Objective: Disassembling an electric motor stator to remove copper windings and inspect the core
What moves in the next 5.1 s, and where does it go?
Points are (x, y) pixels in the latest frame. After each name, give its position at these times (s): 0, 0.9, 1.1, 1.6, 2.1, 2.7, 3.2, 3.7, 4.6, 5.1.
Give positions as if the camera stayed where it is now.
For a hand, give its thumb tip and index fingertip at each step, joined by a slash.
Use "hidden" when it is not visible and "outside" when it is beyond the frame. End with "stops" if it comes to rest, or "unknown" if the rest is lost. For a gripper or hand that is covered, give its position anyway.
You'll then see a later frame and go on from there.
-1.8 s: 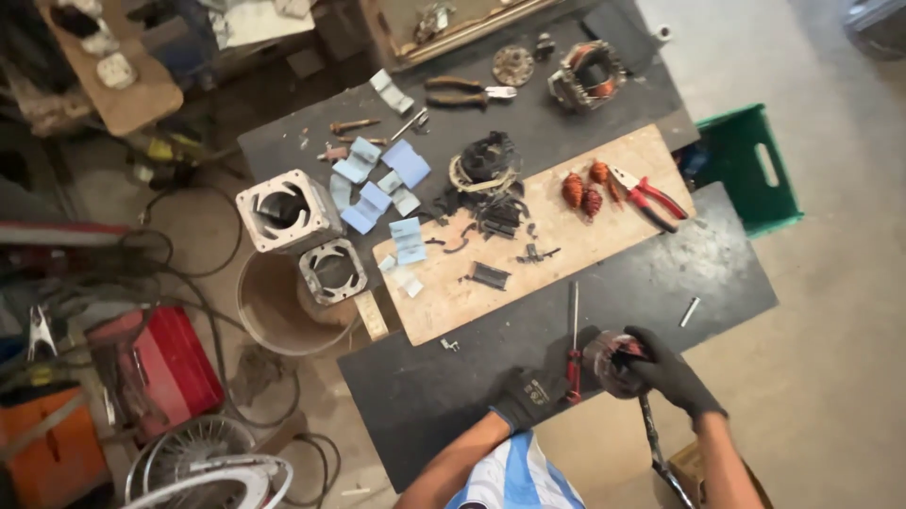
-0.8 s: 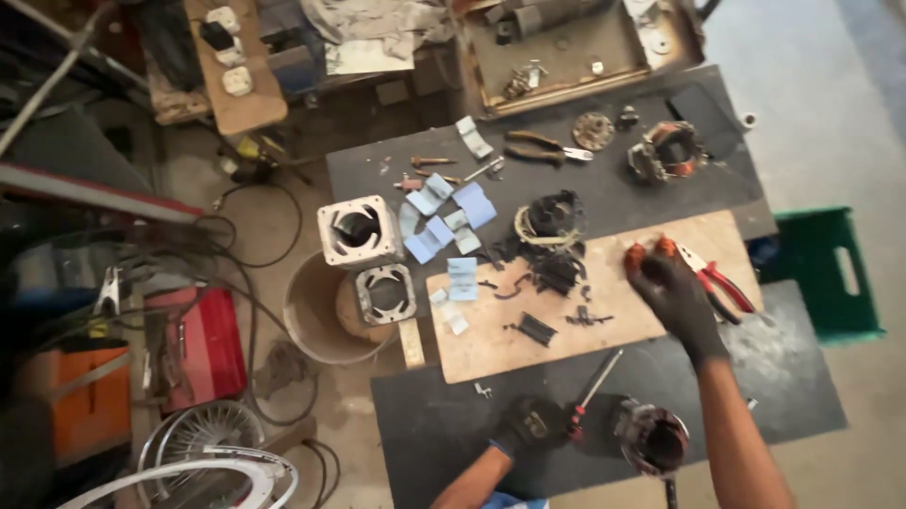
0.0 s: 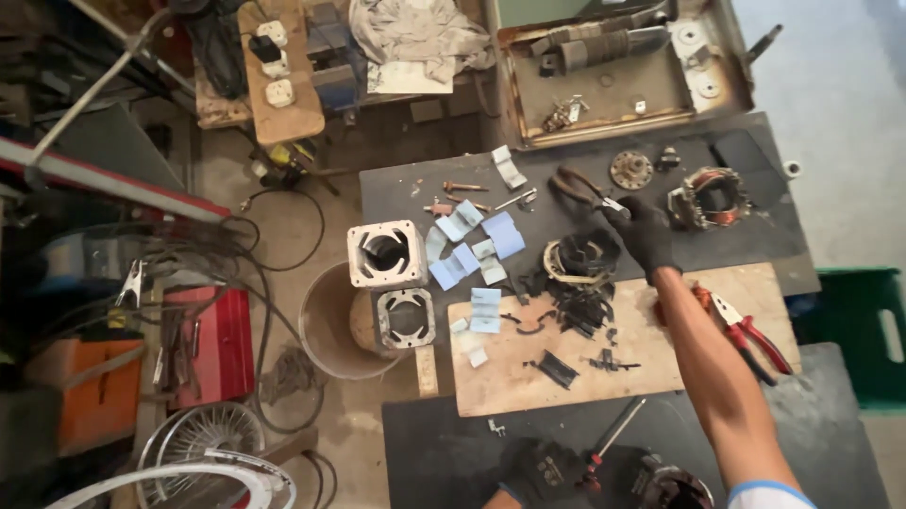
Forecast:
black and yellow cutting pliers: (589, 194) outside outside outside outside outside outside outside outside (726, 491)
left hand: (599, 485)/(579, 470) (586, 489)/(573, 470) (592, 488)/(574, 471) (583, 490)/(583, 467) (578, 494)/(574, 468) (585, 490)/(578, 465) (590, 489)/(585, 464) (587, 488)/(581, 464) (588, 497)/(578, 487) (526, 471)/(536, 481)
right hand: (608, 210)/(614, 213) outside outside outside outside outside outside outside outside (708, 506)/(734, 495)

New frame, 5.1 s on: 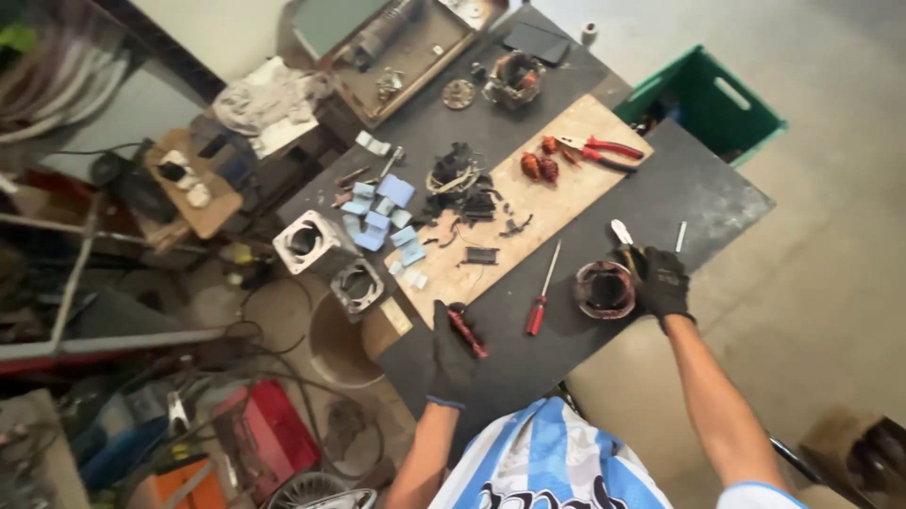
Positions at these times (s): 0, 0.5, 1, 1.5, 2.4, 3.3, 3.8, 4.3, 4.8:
elongated copper wire bundle: (467, 332) (556, 345) (617, 357) (637, 361) (646, 401) (587, 393) (563, 370) (572, 371) (610, 320)
left hand: (441, 299)/(461, 307) (542, 324)/(559, 331) (644, 347)/(662, 361) (662, 356)/(672, 364) (676, 390)/(690, 406) (594, 393)/(610, 382) (573, 359)/(577, 368) (590, 350)/(608, 355) (629, 306)/(659, 299)
right hand: (626, 270)/(642, 253) (591, 357)/(571, 385) (614, 394)/(625, 372) (650, 389)/(644, 391) (666, 414)/(644, 432) (616, 410)/(602, 442) (573, 396)/(569, 386) (594, 371)/(588, 390) (634, 329)/(641, 356)

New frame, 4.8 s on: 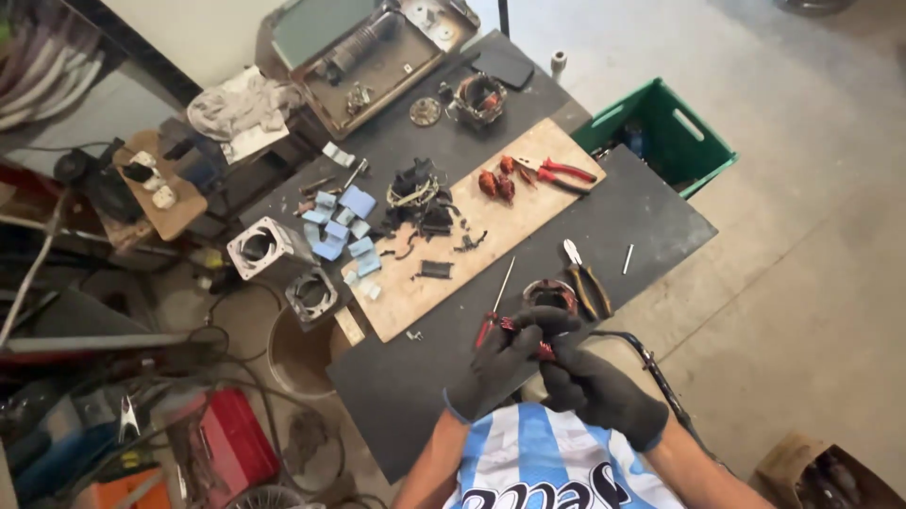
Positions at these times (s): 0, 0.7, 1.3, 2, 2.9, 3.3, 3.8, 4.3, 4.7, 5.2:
elongated copper wire bundle: (531, 341) (535, 357) (590, 350) (577, 361) (568, 347) (574, 349) (579, 343) (575, 346) (566, 347) (573, 341)
left hand: (540, 328)/(570, 323) (544, 346)/(560, 337) (564, 342)/(565, 325) (566, 355)/(571, 336) (547, 369)/(545, 355) (555, 360)/(552, 347) (568, 357)/(544, 344) (552, 365)/(562, 366) (549, 370)/(558, 359) (546, 363)/(552, 352)
right hand: (559, 352)/(565, 378) (559, 379)/(551, 351) (583, 353)/(578, 347) (581, 329)/(560, 358) (565, 370)/(571, 327) (568, 365)/(579, 328) (569, 367)/(580, 329) (573, 368)/(576, 329) (559, 364)/(563, 332) (558, 357)/(561, 328)

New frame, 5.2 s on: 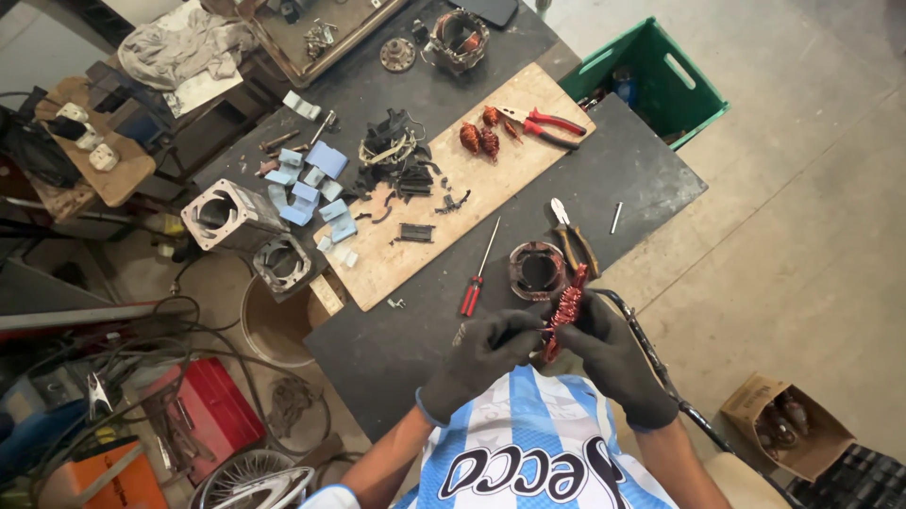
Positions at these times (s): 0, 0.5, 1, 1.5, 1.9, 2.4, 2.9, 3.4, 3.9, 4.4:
elongated copper wire bundle: (566, 310) (567, 320) (567, 326) (574, 325) (566, 348) (558, 339) (561, 351) (562, 362) (536, 325) (446, 319)
left hand: (539, 334)/(545, 321) (549, 331)/(541, 323) (532, 345)/(521, 341) (531, 335)/(526, 333) (532, 352)/(537, 346) (536, 332)/(515, 347) (518, 320)/(526, 324) (524, 333)/(530, 325) (533, 347)/(527, 312) (450, 346)/(456, 329)
right hand: (550, 327)/(553, 295) (537, 329)/(533, 315) (539, 344)/(547, 322) (541, 336)/(549, 318) (545, 353)/(551, 367) (537, 350)/(540, 331) (548, 364)/(542, 327) (536, 354)/(530, 327) (521, 320)/(508, 304) (490, 301)/(486, 302)

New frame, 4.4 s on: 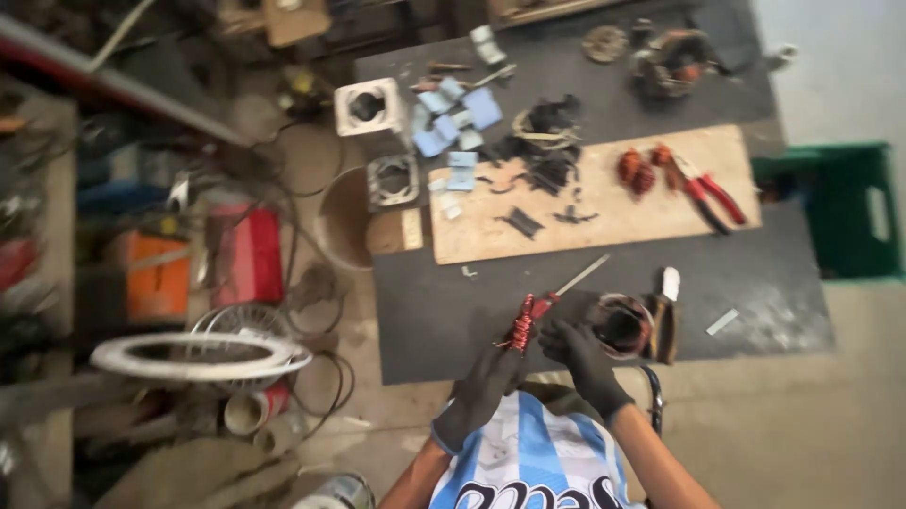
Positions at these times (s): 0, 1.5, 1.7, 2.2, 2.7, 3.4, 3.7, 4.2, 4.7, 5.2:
red-handled screwdriver: (561, 291) (555, 408) (566, 386) (588, 369) (590, 376) (584, 384) (585, 394) (581, 395) (587, 388) (577, 406)
elongated copper wire bundle: (522, 325) (477, 302) (486, 290) (493, 275) stops
left hand: (514, 351)/(525, 338) (472, 314)/(483, 324) (490, 306)/(497, 318) (503, 291)/(509, 303) (505, 291)/(512, 306) (509, 292)/(514, 305) (511, 296)/(497, 314) (508, 291)/(493, 310) stops
right hand: (558, 326)/(551, 322) (571, 438)/(566, 414) (584, 416)/(578, 389) (606, 396)/(599, 372) (604, 408)/(603, 383) (596, 417)/(597, 380) (597, 430)/(595, 390) (590, 422)/(582, 391) (591, 415)/(592, 386) (594, 416)/(564, 407)

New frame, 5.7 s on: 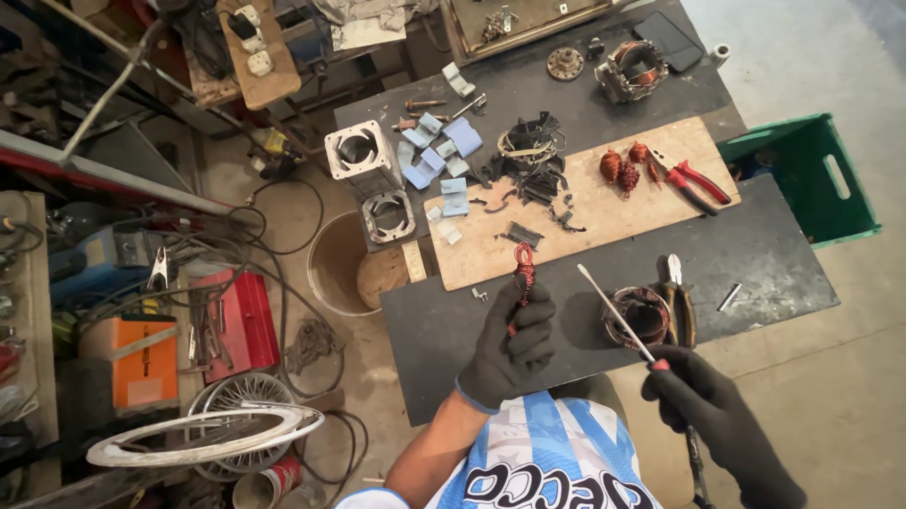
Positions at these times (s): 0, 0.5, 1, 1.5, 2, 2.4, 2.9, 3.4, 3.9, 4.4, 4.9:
round motor stator with copper windings: (636, 317) (636, 317) (636, 317) (636, 317) (636, 317) (639, 316) (645, 301) (651, 299) (639, 315) (633, 320) (625, 339)
red-handled screwdriver: (648, 356) (588, 352) (546, 319) stops
elongated copper wire bundle: (524, 283) (523, 285) (506, 314) (507, 308) (500, 299) stops
left hand: (518, 281)/(536, 295) (514, 278)/(535, 295) (523, 324)/(510, 319) (508, 308)/(493, 302) (595, 325)/(582, 314) (637, 318)/(624, 303) (650, 310)/(636, 293) (663, 327)/(669, 313) (634, 315)/(615, 313) (633, 318)/(614, 306) (644, 361)/(635, 337)
right hand: (660, 373)/(642, 361) (595, 371)/(587, 354) (536, 336)/(542, 330) (556, 340)/(569, 333) (676, 330)/(679, 327) (666, 321)/(671, 317) (674, 297)/(672, 297) (676, 307)/(677, 306) (658, 323)/(669, 316) (643, 329)/(648, 329) (622, 372)/(624, 358)

